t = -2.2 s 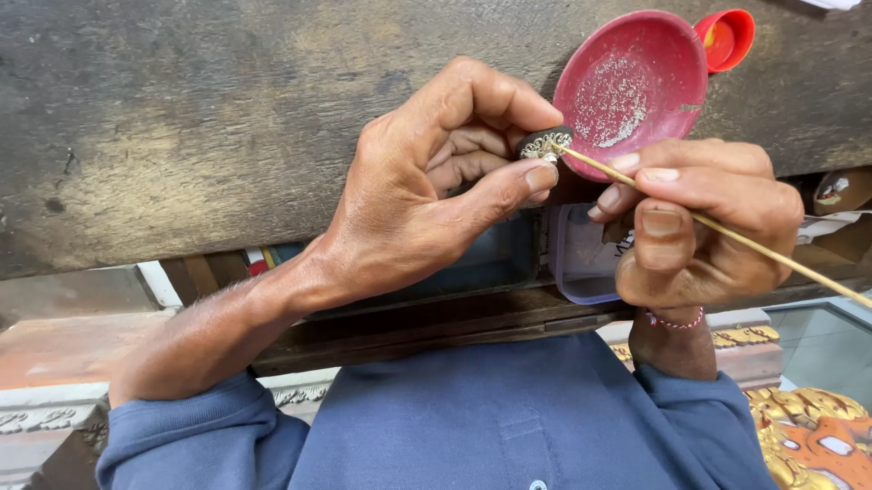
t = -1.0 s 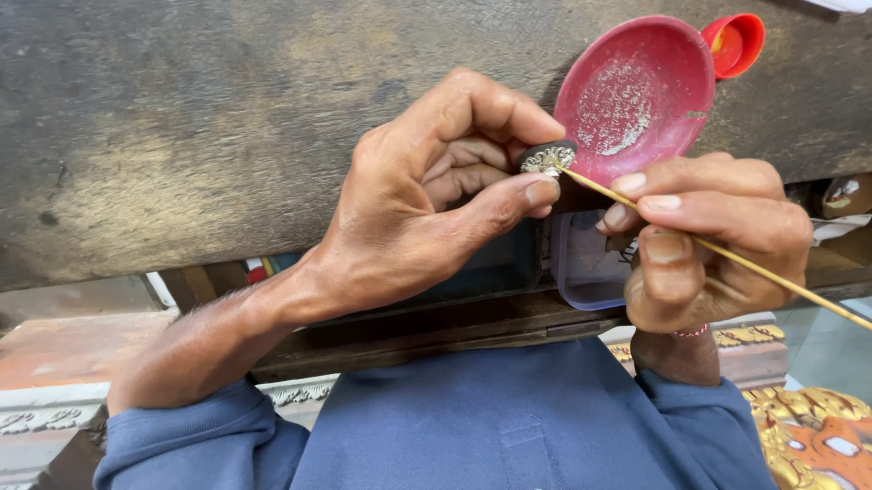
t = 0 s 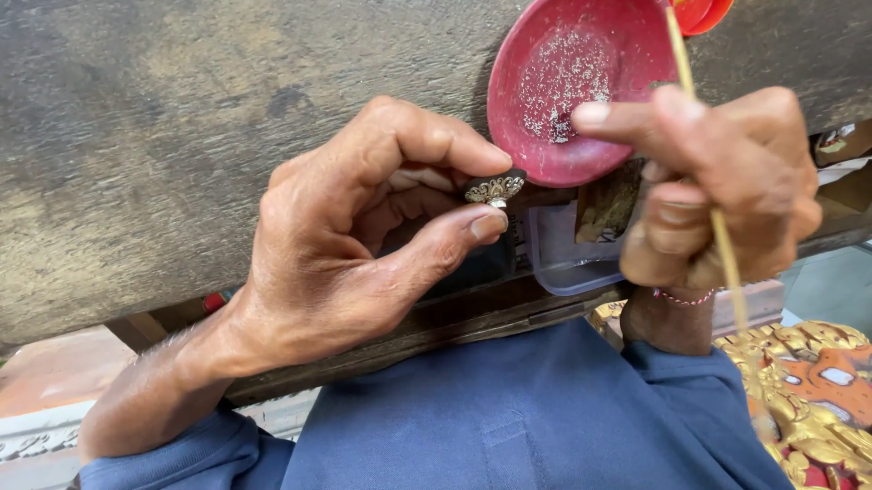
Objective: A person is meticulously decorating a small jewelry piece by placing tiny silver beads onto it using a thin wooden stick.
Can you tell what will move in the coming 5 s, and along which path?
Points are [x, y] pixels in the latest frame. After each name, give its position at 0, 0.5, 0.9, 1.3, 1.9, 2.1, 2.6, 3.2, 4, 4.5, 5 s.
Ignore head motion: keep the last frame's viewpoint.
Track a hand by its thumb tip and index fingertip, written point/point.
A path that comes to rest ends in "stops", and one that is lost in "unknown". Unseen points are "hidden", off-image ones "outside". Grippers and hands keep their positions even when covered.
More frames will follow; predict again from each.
silver filigree jewelry piece on a dark round base: [495, 188] [501, 201] stops
thin wooden stick: [713, 197] [760, 150] [737, 160] [736, 160] [719, 157] [716, 157] [716, 160] [716, 156] [712, 152] [717, 147] [718, 144]
left hand: [497, 221]/[495, 163] [499, 228]/[504, 175] [500, 228]/[508, 181] stops
right hand: [696, 168]/[664, 123] [770, 145]/[730, 116] [732, 148]/[707, 132] [725, 145]/[696, 135] [705, 146]/[677, 131] [703, 146]/[675, 131] [705, 147]/[680, 136] [699, 143]/[678, 131] [701, 142]/[684, 132] [707, 131]/[689, 121] [701, 126]/[688, 118]

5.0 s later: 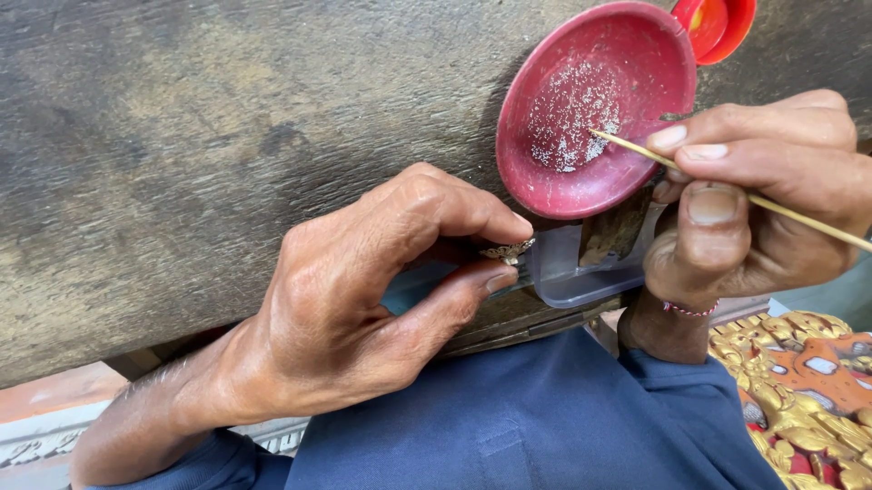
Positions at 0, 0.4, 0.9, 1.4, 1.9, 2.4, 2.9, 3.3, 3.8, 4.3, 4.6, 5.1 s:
silver filigree jewelry piece on a dark round base: [507, 250] [508, 251] [510, 249] [512, 247] [511, 247] [511, 248] [512, 249] [513, 249] [508, 246] [520, 262] [516, 278] [512, 278]
thin wooden stick: [733, 191] [733, 192] [752, 185] [747, 196] [743, 198] [743, 196] [748, 196] [745, 196] [775, 217] [732, 289] [722, 310] [709, 303]
left hand: [506, 267]/[514, 234] [506, 267]/[514, 234] [508, 263]/[515, 230] [507, 262]/[516, 231] [507, 262]/[516, 231] [506, 261]/[515, 230] [508, 262]/[518, 231] [504, 263]/[518, 231] [503, 278]/[509, 221] [518, 292]/[520, 232] [517, 305]/[517, 253] [514, 307]/[513, 255]
right hand: [717, 175]/[700, 159] [718, 175]/[705, 160] [749, 173]/[722, 153] [743, 183]/[708, 166] [731, 173]/[706, 166] [729, 170]/[709, 164] [738, 175]/[712, 164] [729, 170]/[712, 163] [774, 199]/[739, 186] [725, 281]/[714, 261] [703, 306]/[688, 273] [681, 293]/[670, 269]

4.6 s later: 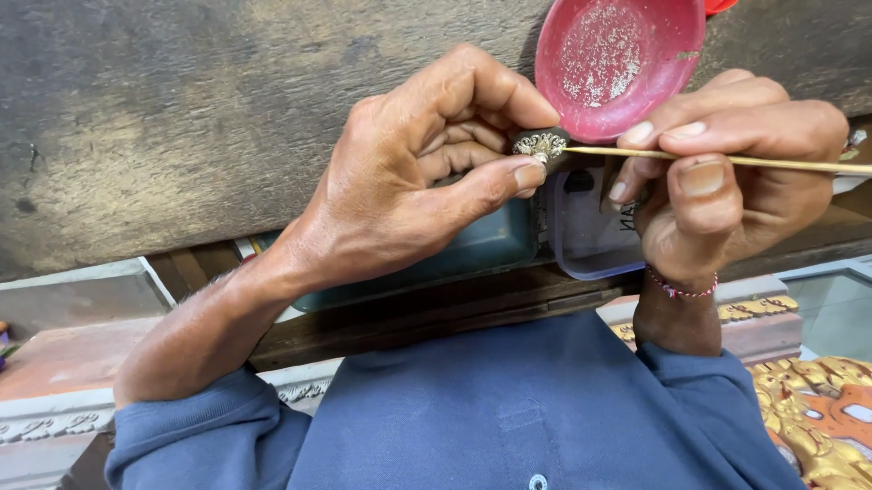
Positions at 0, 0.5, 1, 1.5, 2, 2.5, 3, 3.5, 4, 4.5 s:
thin wooden stick: [722, 159] [711, 153] [712, 150] [713, 153] [706, 147] [707, 144] stops
right hand: [704, 148]/[692, 139] [685, 140]/[677, 137] [689, 135]/[682, 128] [702, 144]/[677, 130] [701, 134]/[675, 127] [709, 136]/[687, 125] [702, 134]/[683, 119] [708, 139]/[676, 122] [707, 134]/[684, 118] [712, 126]/[689, 119]

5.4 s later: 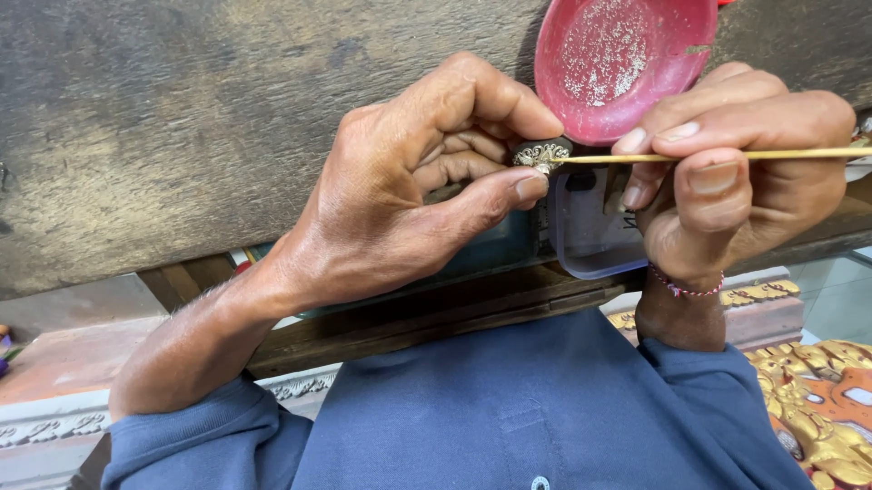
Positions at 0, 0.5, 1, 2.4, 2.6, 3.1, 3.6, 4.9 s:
silver filigree jewelry piece on a dark round base: [542, 157] [543, 156] [548, 169] [547, 168] [548, 167] [547, 162] [541, 139] [540, 142]
thin wooden stick: [719, 155] [716, 154] [743, 154] [748, 132] [748, 131] [750, 138] [740, 157] [726, 150]
left hand: [545, 187]/[547, 130] [542, 186]/[544, 130] [548, 198]/[562, 138] [545, 193]/[564, 140] [546, 194]/[565, 142] [541, 192]/[560, 134] [542, 170]/[549, 109] [540, 171]/[551, 112]
right hand: [717, 145]/[691, 133] [718, 143]/[697, 130] [738, 144]/[713, 129] [743, 118]/[701, 112] [739, 122]/[699, 110] [758, 137]/[700, 120] [720, 143]/[703, 130] [713, 135]/[686, 126]

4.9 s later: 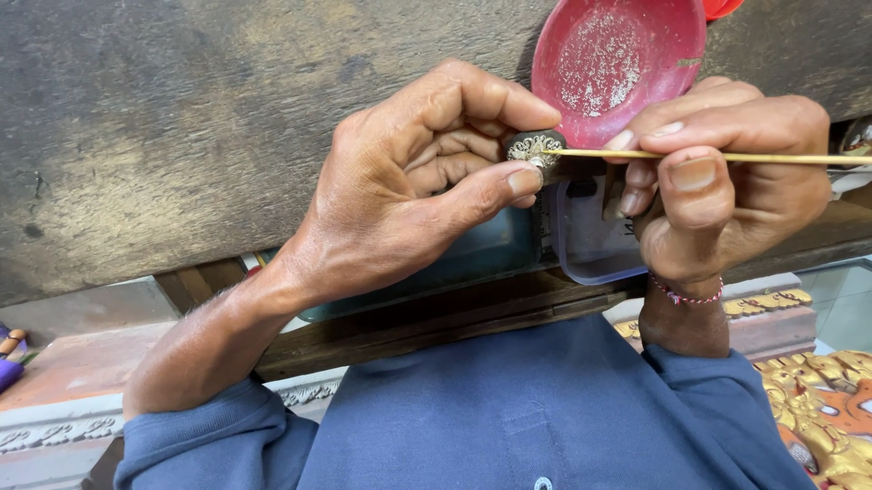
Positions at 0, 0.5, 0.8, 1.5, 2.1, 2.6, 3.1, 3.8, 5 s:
silver filigree jewelry piece on a dark round base: [535, 150] [536, 148] [535, 147] [535, 146] [536, 147] [535, 147] [536, 147] [535, 146] [557, 112]
thin wooden stick: [711, 157] [712, 155] [713, 156] [718, 157] [716, 157] [712, 158] [715, 155] [729, 159] outside
left hand: [535, 177]/[545, 122] [535, 173]/[545, 122] [537, 172]/[544, 124] [539, 178]/[538, 123] [541, 178]/[540, 122] [541, 178]/[538, 122] [538, 176]/[541, 124] [539, 178]/[534, 121] [536, 151]/[560, 71]
right hand: [697, 143]/[674, 134] [697, 143]/[674, 135] [695, 145]/[673, 131] [694, 143]/[665, 131] [690, 142]/[661, 135] [697, 142]/[663, 133] [698, 141]/[671, 130] [724, 151]/[694, 134] outside

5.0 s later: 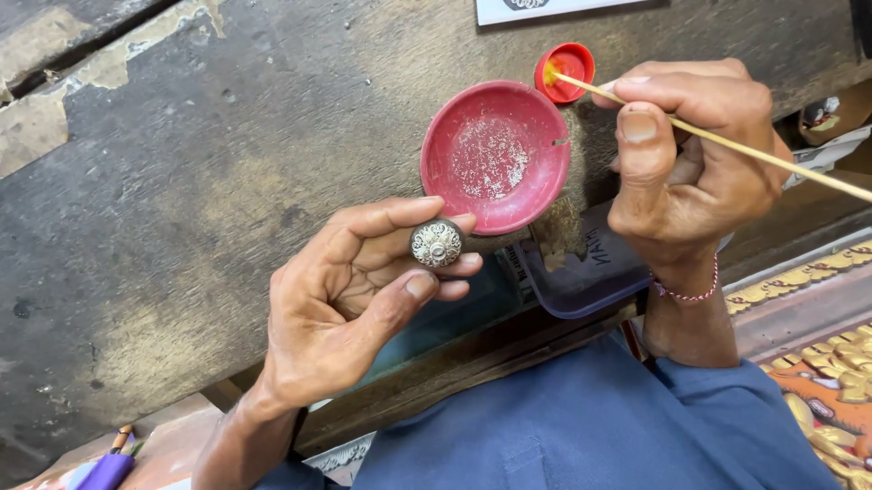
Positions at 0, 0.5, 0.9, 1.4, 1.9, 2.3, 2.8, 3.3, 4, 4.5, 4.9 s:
silver filigree jewelry piece on a dark round base: [436, 244] [440, 247] [432, 242] [432, 235] [424, 255] [421, 262] [414, 268] stops
thin wooden stick: [714, 136] [708, 134] [708, 133] [594, 266] [569, 285] [568, 302] [560, 314] [553, 308] [559, 291] [563, 283] [562, 294]
left hand: [424, 281]/[432, 209] [432, 285]/[433, 216] [434, 284]/[415, 215] [450, 270]/[418, 215] [441, 285]/[410, 237] [444, 289]/[405, 251] [434, 281]/[395, 264] [430, 278]/[396, 265] [431, 276]/[397, 261] [434, 277]/[398, 255] [438, 281]/[394, 259]
right hand: [642, 112]/[635, 92] [642, 107]/[636, 92] [698, 121]/[682, 107] [579, 270]/[583, 239] [550, 291]/[556, 255] [535, 299]/[545, 267] [522, 300]/[530, 280] [516, 293]/[526, 277] [527, 289]/[527, 260] [528, 288]/[537, 249] [533, 304]/[541, 258]

